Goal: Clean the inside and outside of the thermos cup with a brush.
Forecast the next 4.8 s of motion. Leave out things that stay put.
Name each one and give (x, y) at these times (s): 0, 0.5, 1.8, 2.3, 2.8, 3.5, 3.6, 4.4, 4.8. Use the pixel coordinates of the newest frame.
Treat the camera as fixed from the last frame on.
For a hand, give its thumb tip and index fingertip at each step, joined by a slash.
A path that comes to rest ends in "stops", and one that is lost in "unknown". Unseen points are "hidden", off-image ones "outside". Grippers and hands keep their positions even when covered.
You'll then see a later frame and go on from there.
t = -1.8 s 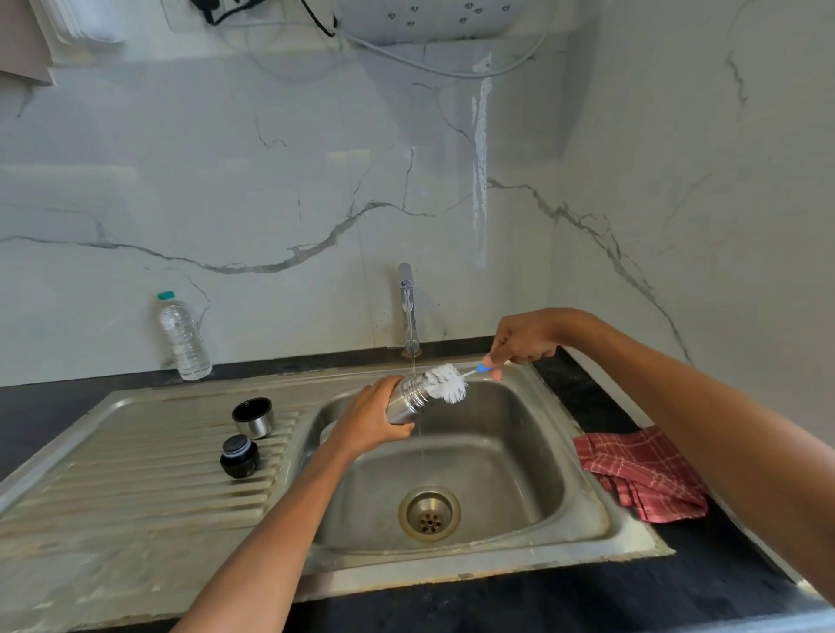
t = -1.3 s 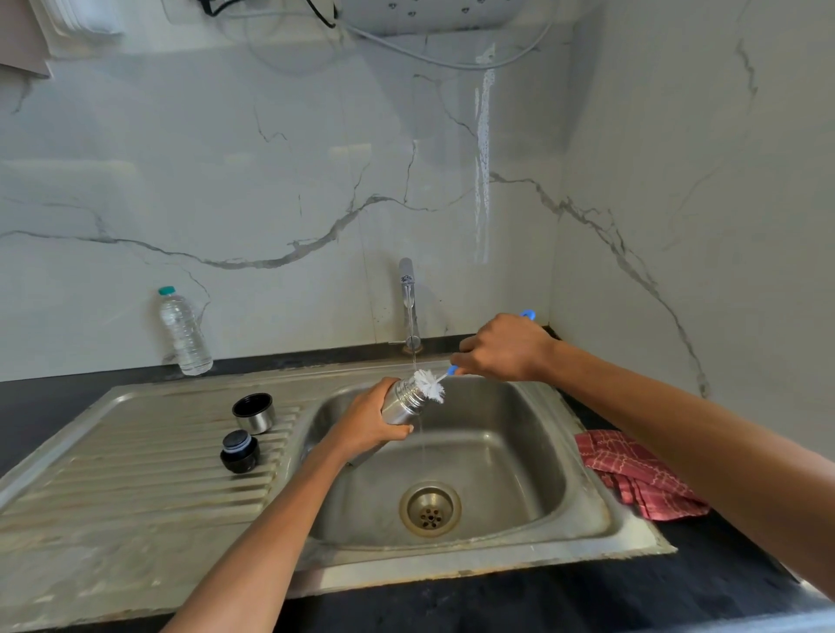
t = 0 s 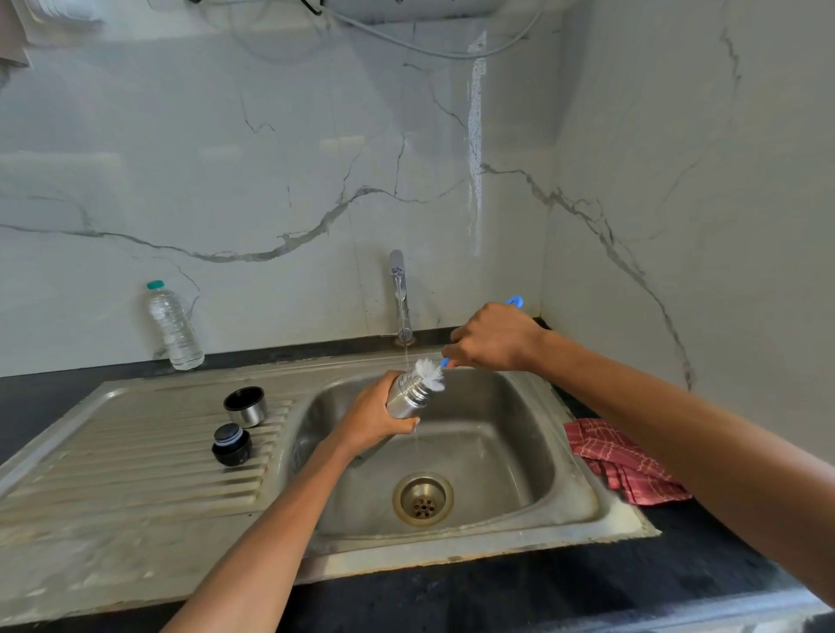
stainless steel thermos bottle: (398, 403) (390, 394) (395, 396) (390, 397) (384, 399) (369, 394) (373, 396) (384, 376) (373, 367)
blue and white bottle brush: (436, 369) (445, 378) (450, 378) (448, 373) (449, 363) (438, 375) (446, 373) (465, 339) (469, 349)
left hand: (419, 424)/(409, 379) (410, 416)/(397, 369) (411, 419)/(400, 373) (406, 422)/(394, 373) (405, 424)/(398, 378) (385, 416)/(375, 367) (395, 420)/(387, 371) (401, 401)/(397, 355) (386, 394)/(383, 344)
right hand: (454, 363)/(461, 351) (466, 363)/(482, 378) (481, 361)/(487, 361) (465, 355)/(476, 370) (474, 347)/(489, 348) (464, 375)/(484, 390) (480, 363)/(492, 363) (510, 332)/(496, 329) (502, 336)/(509, 356)

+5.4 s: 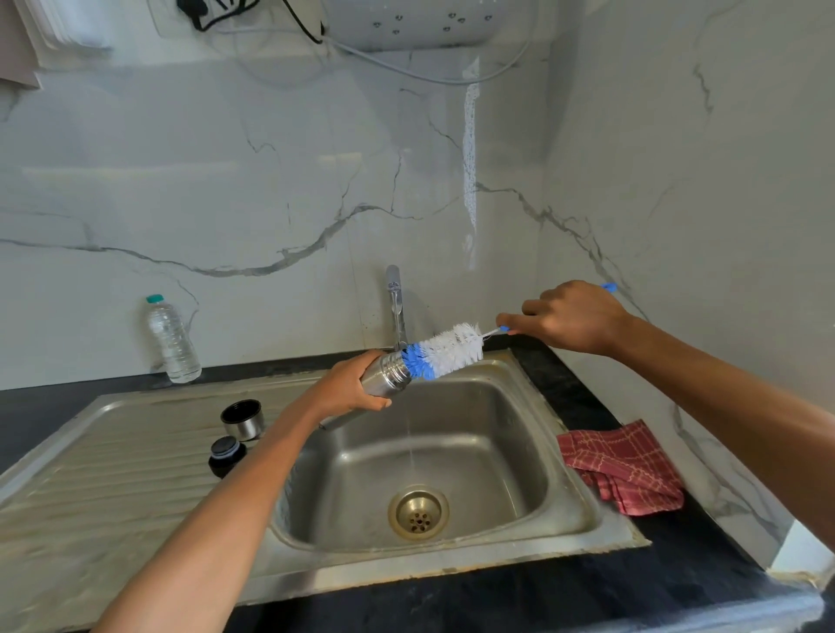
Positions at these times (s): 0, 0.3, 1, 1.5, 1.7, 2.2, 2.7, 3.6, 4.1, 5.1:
stainless steel thermos bottle: (374, 381) (388, 388) (399, 375) (399, 390) (385, 389) (377, 376) (334, 354) (321, 356) (356, 365) (344, 386)
blue and white bottle brush: (467, 343) (458, 349) (449, 350) (480, 374) (464, 369) (477, 348) (434, 324) (434, 324) (468, 321) (483, 314)
left hand: (391, 406)/(395, 358) (404, 415)/(405, 368) (413, 401)/(414, 355) (411, 416)/(410, 364) (401, 416)/(401, 367) (391, 403)/(390, 355) (349, 378)/(347, 330) (335, 382)/(342, 334) (375, 380)/(376, 337) (376, 375)/(372, 343)
right hand: (540, 319)/(507, 309) (496, 331)/(484, 323) (490, 340)/(479, 330) (496, 365)/(510, 388) (489, 361)/(506, 377) (504, 342)/(505, 352) (471, 312)/(488, 319) (470, 316)/(482, 323) (511, 312)/(505, 306) (552, 318)/(535, 305)

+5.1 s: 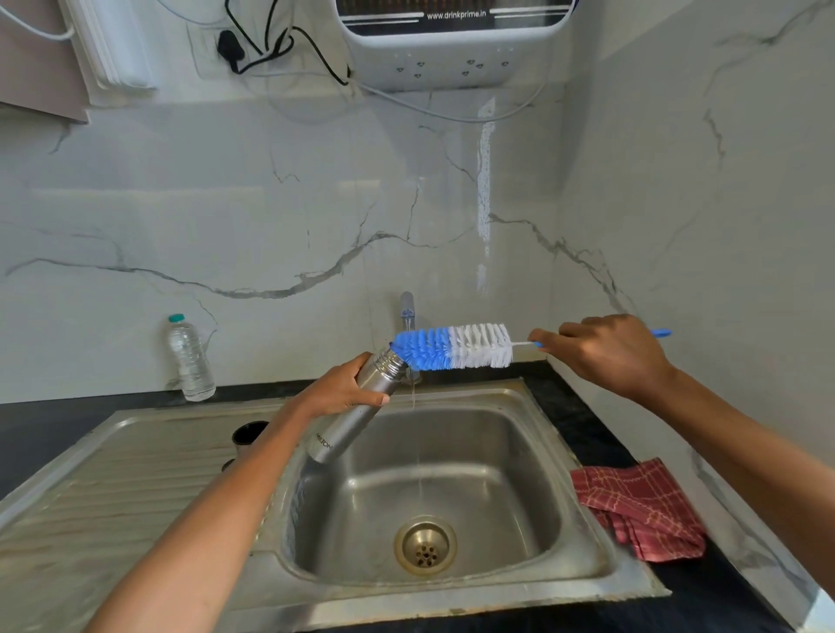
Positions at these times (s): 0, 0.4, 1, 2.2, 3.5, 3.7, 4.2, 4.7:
stainless steel thermos bottle: (355, 411) (367, 438) (382, 445) (367, 448) (338, 401) (326, 419) (393, 446) (415, 424)
blue and white bottle brush: (496, 345) (505, 359) (523, 397) (485, 411) (488, 419) (487, 422) (455, 423) (446, 416)
left hand: (387, 401)/(384, 369) (403, 417)/(398, 383) (411, 425)/(393, 403) (404, 451)/(385, 410) (367, 436)/(389, 408) (372, 448)/(375, 407) (410, 395)/(389, 400) (418, 395)/(409, 391)
right hand: (566, 351)/(549, 337) (558, 362)/(553, 358) (552, 409)/(567, 429) (504, 445)/(493, 440) (507, 451)/(496, 449) (504, 452)/(494, 454) (479, 455)/(464, 456) (464, 447)/(451, 448)

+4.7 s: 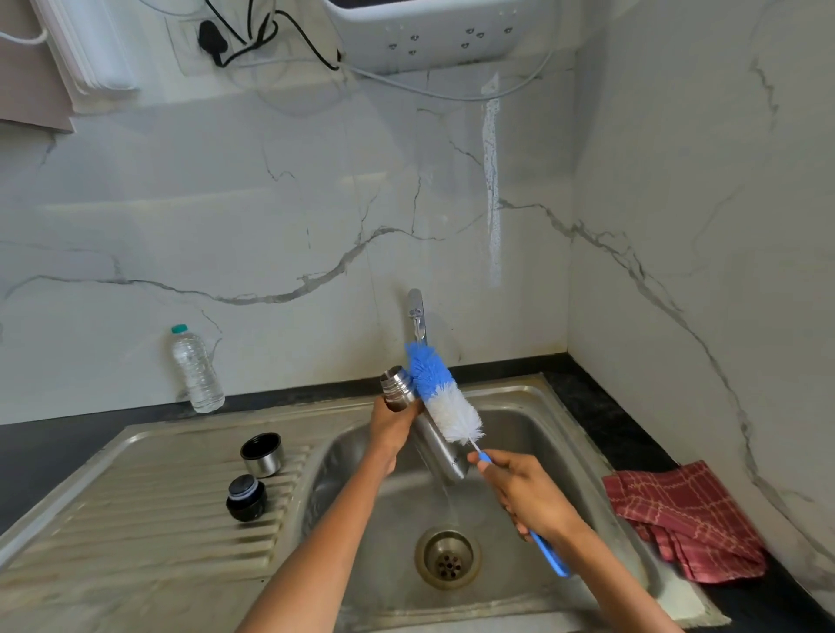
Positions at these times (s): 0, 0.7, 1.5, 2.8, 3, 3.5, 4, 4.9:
stainless steel thermos bottle: (429, 431) (439, 435) (413, 416) (405, 407) (400, 411) (419, 425) (417, 429) (434, 442)
blue and white bottle brush: (462, 424) (470, 409) (451, 426) (480, 435) (441, 431) (450, 426) (465, 437) (474, 420)
left hand: (431, 400)/(421, 395) (445, 408)/(425, 390) (411, 394)/(393, 391) (386, 387)/(360, 390) (396, 388)/(374, 393) (420, 426)/(407, 405) (424, 405)/(396, 391) (448, 413)/(424, 394)
right hand: (483, 458)/(469, 459) (482, 446)/(471, 449) (467, 465)/(459, 472) (488, 472)/(483, 481) (468, 475)/(456, 454) (465, 468)/(454, 467) (480, 468)/(471, 471) (492, 460)/(483, 447)

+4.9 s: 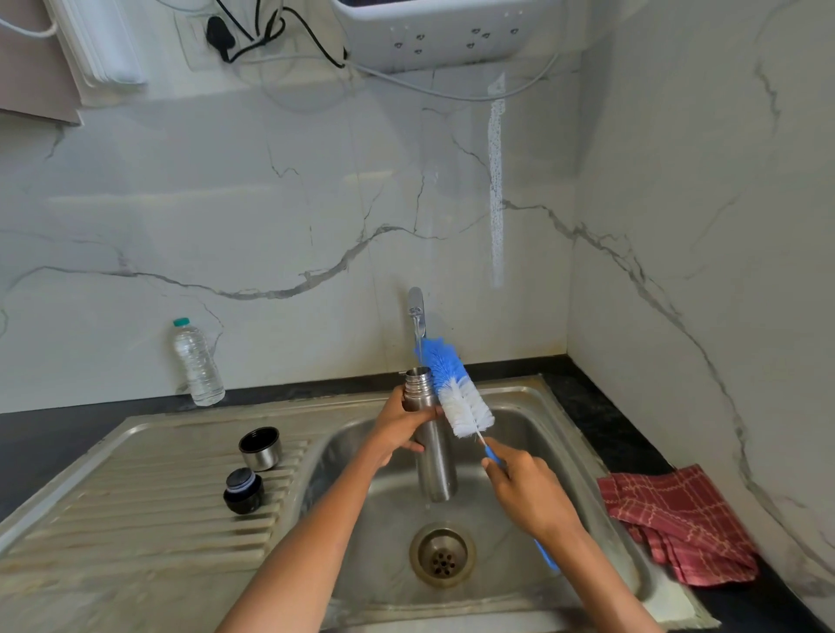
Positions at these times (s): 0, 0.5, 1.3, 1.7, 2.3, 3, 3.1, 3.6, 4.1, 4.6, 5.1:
stainless steel thermos bottle: (431, 440) (422, 429) (416, 415) (404, 413) (410, 410) (423, 420) (420, 423) (419, 437) (409, 420) (418, 425) (411, 422)
blue and white bottle brush: (471, 419) (464, 437) (478, 442) (445, 431) (465, 436) (464, 431) (453, 426) (451, 423) (452, 431) (475, 444) (477, 451)
left hand: (445, 411)/(423, 392) (425, 402)/(402, 391) (408, 402)/(391, 390) (401, 407)/(384, 401) (407, 405)/(391, 398) (425, 431)/(410, 403) (423, 429)/(412, 401) (426, 411)/(403, 396) (411, 413)/(393, 392) (418, 414)/(398, 397) (416, 413)/(390, 392)
right hand: (488, 459)/(479, 446) (481, 468)/(473, 457) (494, 477)/(491, 491) (472, 473)/(461, 462) (483, 475)/(472, 475) (478, 469)/(472, 473) (469, 468)/(457, 452) (474, 465)/(460, 435) (470, 473)/(458, 449) (490, 479)/(480, 472) (495, 479)/(481, 467)

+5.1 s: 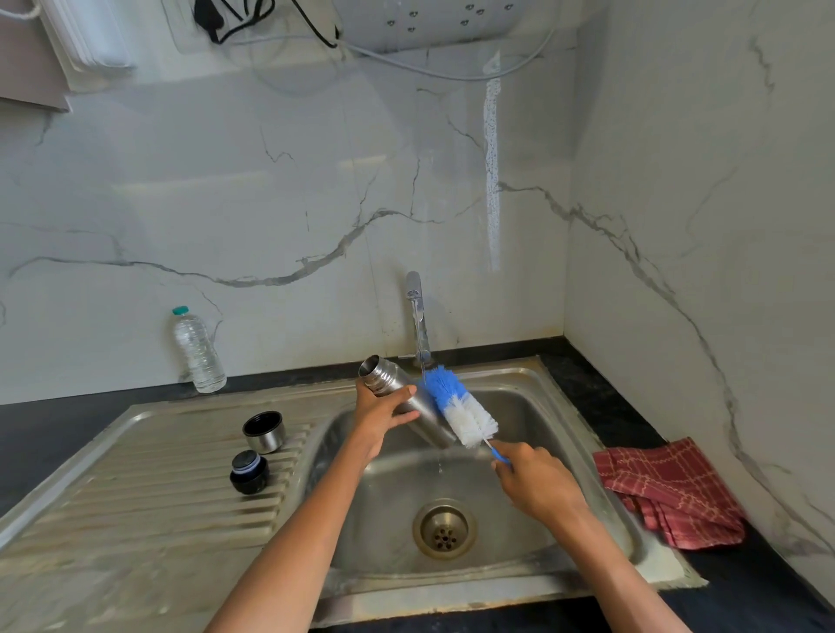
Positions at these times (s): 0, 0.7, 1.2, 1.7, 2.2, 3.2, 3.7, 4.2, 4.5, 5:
stainless steel thermos bottle: (411, 403) (406, 392) (399, 391) (422, 413) (419, 415) (432, 414) (426, 408) (421, 406) (428, 406) (421, 404)
blue and white bottle brush: (476, 429) (458, 409) (453, 412) (445, 402) (459, 406) (458, 396) (456, 401) (459, 402) (474, 416) (474, 416)
left hand: (416, 394)/(390, 375) (413, 390)/(392, 377) (401, 386)/(390, 377) (424, 401)/(415, 377) (422, 395)/(402, 379) (430, 388)/(422, 378) (426, 398)/(419, 374) (424, 391)/(408, 372) (427, 404)/(417, 377) (423, 392)/(405, 374)
right hand: (494, 456)/(480, 444) (484, 448)/(473, 418) (478, 451)/(466, 423) (472, 446)/(460, 411) (483, 449)/(473, 418) (481, 433)/(469, 406) (484, 435)/(470, 410) (487, 436)/(477, 414) (495, 440)/(486, 422) (493, 439)/(485, 423)

